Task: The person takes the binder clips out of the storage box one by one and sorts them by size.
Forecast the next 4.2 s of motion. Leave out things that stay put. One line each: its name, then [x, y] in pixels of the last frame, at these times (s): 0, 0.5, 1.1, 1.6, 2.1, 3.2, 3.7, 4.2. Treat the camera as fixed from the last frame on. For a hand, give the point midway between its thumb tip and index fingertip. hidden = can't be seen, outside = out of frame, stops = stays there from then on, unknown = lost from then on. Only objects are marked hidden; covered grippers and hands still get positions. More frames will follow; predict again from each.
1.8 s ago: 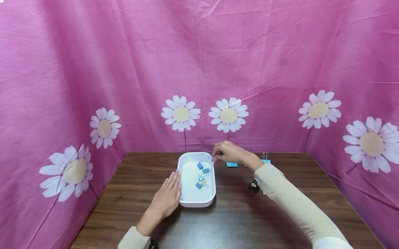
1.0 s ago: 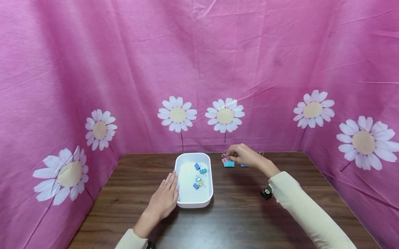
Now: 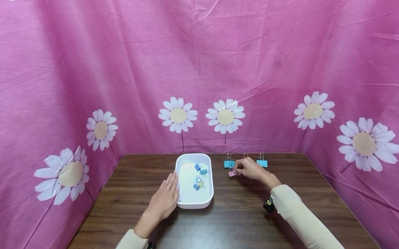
right hand: [239, 174] [238, 176] [233, 167] [216, 164] [201, 161] [194, 161] [197, 167] [199, 167]

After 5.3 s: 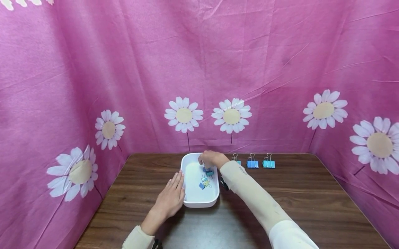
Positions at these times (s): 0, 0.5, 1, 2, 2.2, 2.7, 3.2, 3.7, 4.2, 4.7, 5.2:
medium blue binder clip: [206, 169] [204, 168] [205, 163] [222, 158] [227, 158] [235, 159] [244, 164] [252, 168] [255, 174] stops
right hand: [207, 168] [209, 166] [209, 164] [227, 156] [233, 156] [242, 158] [253, 163] [261, 167] [264, 174] [263, 177] [260, 171]

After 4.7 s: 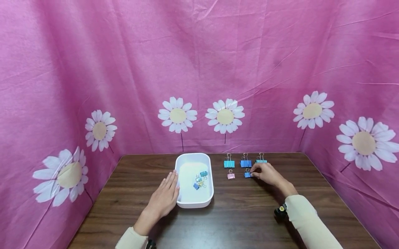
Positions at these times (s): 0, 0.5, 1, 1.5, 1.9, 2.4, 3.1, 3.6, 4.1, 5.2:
medium teal binder clip: [204, 174] [204, 174] [204, 174] [204, 174] [204, 174] [204, 174] [204, 174] [202, 174] [197, 170] [195, 167]
right hand: [256, 176] [253, 170] [231, 162] [210, 162] [202, 164] [201, 170] [207, 175] [206, 176] [199, 175] [197, 173]

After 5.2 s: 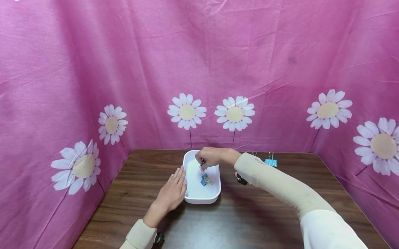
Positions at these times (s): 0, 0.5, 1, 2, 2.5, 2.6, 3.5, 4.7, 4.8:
medium teal binder clip: [203, 164] [211, 164] [220, 164] [245, 166] [257, 168] [261, 168] [275, 175] stops
right hand: [205, 170] [213, 165] [225, 163] [253, 166] [266, 168] [271, 169] [285, 176] [254, 165] [247, 165]

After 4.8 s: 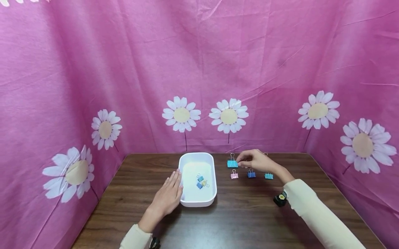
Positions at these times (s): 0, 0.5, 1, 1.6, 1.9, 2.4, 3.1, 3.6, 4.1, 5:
small yellow binder clip: [204, 183] [204, 183] [204, 183] [204, 183] [204, 183] [203, 181] [203, 177] [202, 173] [202, 171] [210, 166]
right hand: [242, 165] [215, 169] [205, 175] [206, 182] [207, 184] [208, 183] [207, 179] [207, 177] [206, 171] [214, 166]

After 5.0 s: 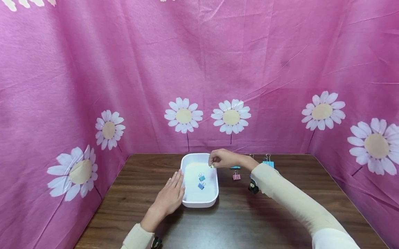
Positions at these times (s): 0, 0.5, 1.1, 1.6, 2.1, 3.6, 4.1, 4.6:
small yellow binder clip: [212, 167] [222, 164] [239, 167] [244, 169] [246, 174] [239, 190] stops
right hand: [216, 167] [226, 164] [242, 164] [250, 169] [251, 175] [244, 191] [245, 184] [231, 172]

